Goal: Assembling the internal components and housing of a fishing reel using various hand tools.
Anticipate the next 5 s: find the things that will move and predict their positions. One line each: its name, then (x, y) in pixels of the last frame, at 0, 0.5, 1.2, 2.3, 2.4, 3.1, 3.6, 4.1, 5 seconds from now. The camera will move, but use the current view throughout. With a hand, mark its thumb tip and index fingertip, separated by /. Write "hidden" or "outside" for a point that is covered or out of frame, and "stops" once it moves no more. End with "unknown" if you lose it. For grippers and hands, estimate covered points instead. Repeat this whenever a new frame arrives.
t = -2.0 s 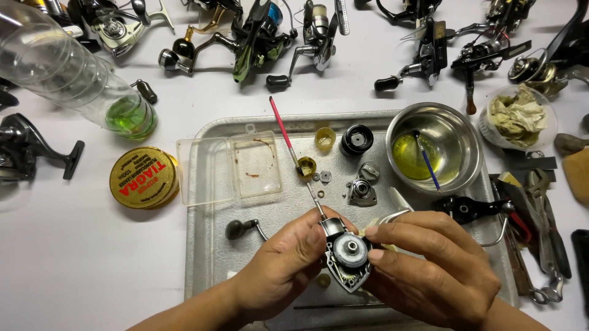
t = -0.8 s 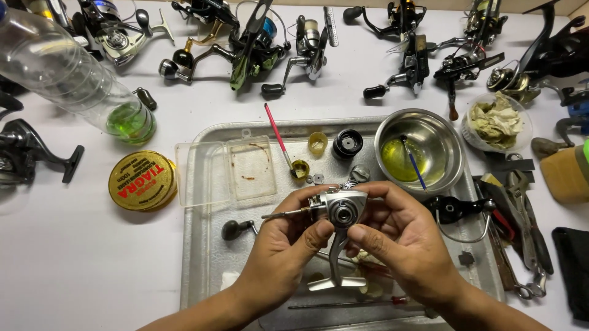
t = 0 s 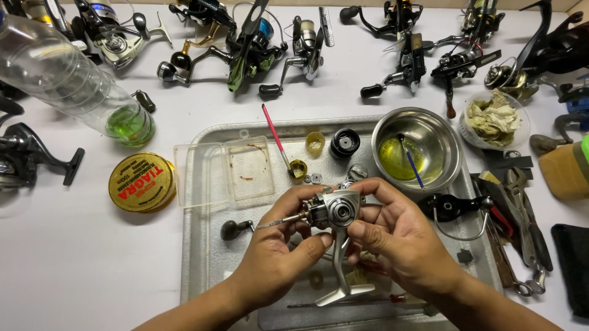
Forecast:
silver fishing reel body: (338, 211) (342, 216) (330, 238) (313, 210) (317, 212) (329, 226) (322, 223) (318, 217) (298, 221)
left hand: (329, 239)/(328, 196) (345, 251)/(348, 198) (334, 244)/(338, 228) (321, 228)/(319, 198) (324, 236)/(322, 198) (339, 251)/(340, 211) (319, 234)/(337, 219) (310, 218)/(322, 207) (291, 213)/(284, 210)
right hand: (352, 228)/(347, 199) (353, 234)/(354, 203) (351, 274)/(352, 224) (576, 228)/(569, 218) (570, 227)/(562, 219) (530, 209)/(527, 202) (517, 196)/(527, 182) (527, 204)/(533, 196) (565, 211)/(557, 208)

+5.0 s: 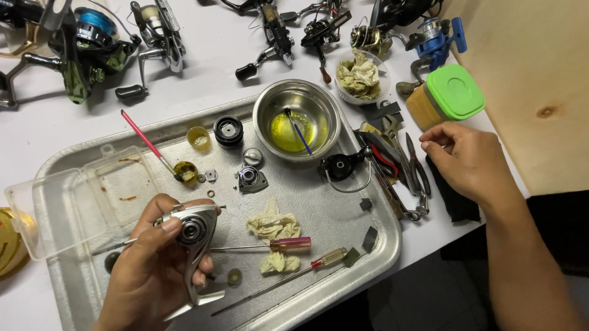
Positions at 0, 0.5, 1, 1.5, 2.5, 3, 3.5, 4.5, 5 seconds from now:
silver fishing reel body: (191, 229) (191, 228) (190, 228) (187, 227) (191, 229) (198, 230) (190, 236) (171, 227) (157, 223)
steel adjustable wrench: (399, 154) (403, 154) (417, 133) (484, 129) (454, 154) (523, 148) (393, 153) (288, 166) (293, 191)
black-handled needle-nose pliers: (413, 160) (413, 160) (413, 160) (413, 160) (417, 161) (447, 131) (305, 206) (231, 223) (228, 204)
left hand: (178, 224)/(173, 222) (180, 225)/(178, 220) (179, 222)/(177, 218) (178, 222)/(178, 219) (181, 223)/(183, 219) (186, 224)/(184, 218) (193, 232)/(187, 219) (203, 242)/(187, 209) (192, 233)/(165, 211)
right hand: (426, 144)/(422, 143) (391, 145)/(400, 150) (420, 125)/(413, 133) (466, 130)/(476, 133) (426, 166)/(449, 172) (486, 153)/(505, 160) (362, 195)/(390, 183) (260, 203)/(254, 162) (269, 226)/(271, 215)

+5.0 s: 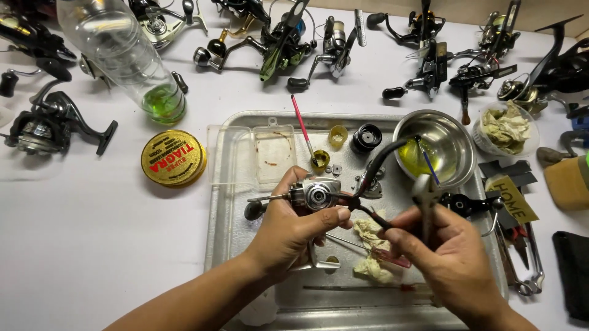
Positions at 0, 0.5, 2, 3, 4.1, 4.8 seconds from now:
silver fishing reel body: (317, 195) (326, 208) (310, 203) (309, 194) (303, 194) (301, 196)
steel adjustable wrench: (427, 213) (460, 217) (385, 197) (474, 142) (416, 190) (441, 187)
black-handled needle-nose pliers: (353, 202) (366, 210) (333, 181) (337, 185) (335, 180) (334, 187)
left hand: (346, 213)/(320, 187) (330, 191)/(337, 192) (332, 195)/(331, 193) (329, 184)/(325, 187) (325, 179)/(320, 188) (324, 184)/(327, 189)
right hand: (392, 235)/(393, 227) (419, 232)/(435, 230) (392, 210)/(401, 202) (478, 156)/(465, 138) (441, 202)/(425, 180) (441, 178)/(412, 178)

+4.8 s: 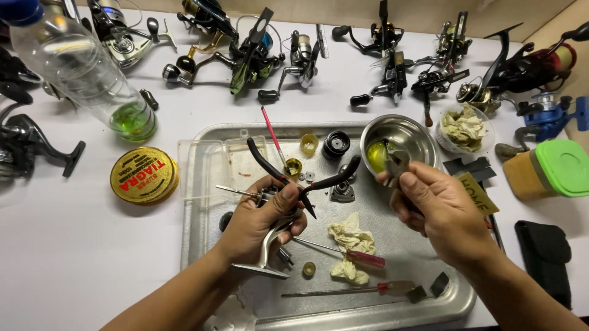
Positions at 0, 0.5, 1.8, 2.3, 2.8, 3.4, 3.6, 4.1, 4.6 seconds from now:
steel adjustable wrench: (403, 186) (402, 190) (408, 192) (406, 191) (420, 160) (402, 191) (451, 155) (505, 158) (410, 190)
black-handled needle-nose pliers: (302, 193) (303, 194) (303, 194) (306, 195) (309, 201) (306, 198) (308, 201) stops
left hand: (292, 190)/(297, 195) (292, 192)/(294, 197) (294, 188)/(291, 197) (298, 189)/(293, 198) (301, 196)/(296, 206) (296, 193)/(291, 200) (299, 196)/(294, 202) (297, 196)/(293, 202) (302, 198)/(295, 204)
right hand: (401, 177)/(377, 180) (401, 185)/(377, 170) (395, 196)/(374, 188) (413, 201)/(390, 190) (420, 172)/(408, 154) (408, 203)/(390, 184) (433, 172)/(412, 160) (459, 163)/(434, 174) (426, 202)/(407, 180)

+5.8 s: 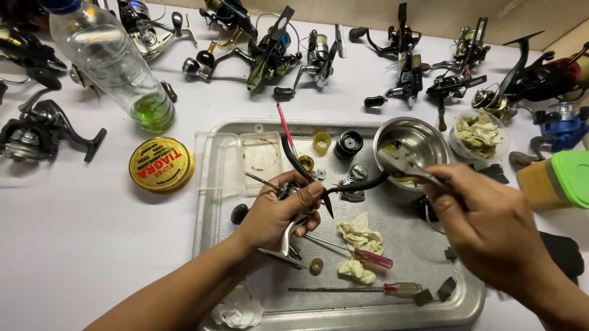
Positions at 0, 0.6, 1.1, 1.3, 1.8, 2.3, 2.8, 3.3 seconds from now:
silver fishing reel body: (294, 199) (292, 201) (290, 201) (292, 203) (292, 202) (293, 201) (293, 205) (307, 211)
steel adjustable wrench: (421, 173) (546, 157) (461, 172) (420, 193) (568, 171) (449, 193) (565, 148) (400, 171)
black-handled needle-nose pliers: (325, 194) (326, 198) (325, 199) (326, 202) (328, 201) (330, 199) (331, 205) (327, 202)
left hand: (319, 188)/(309, 193) (319, 190)/(311, 200) (317, 192)/(311, 201) (320, 194)/(312, 201) (321, 194)/(313, 203) (321, 191)/(315, 201) (323, 197)/(313, 205) (309, 182)/(324, 194)
right hand: (435, 192)/(424, 177) (490, 168)/(471, 164) (456, 185)/(442, 180) (424, 205)/(417, 196) (516, 167)/(514, 178) (451, 191)/(430, 184) (518, 187)/(505, 186) (360, 201)/(358, 193)

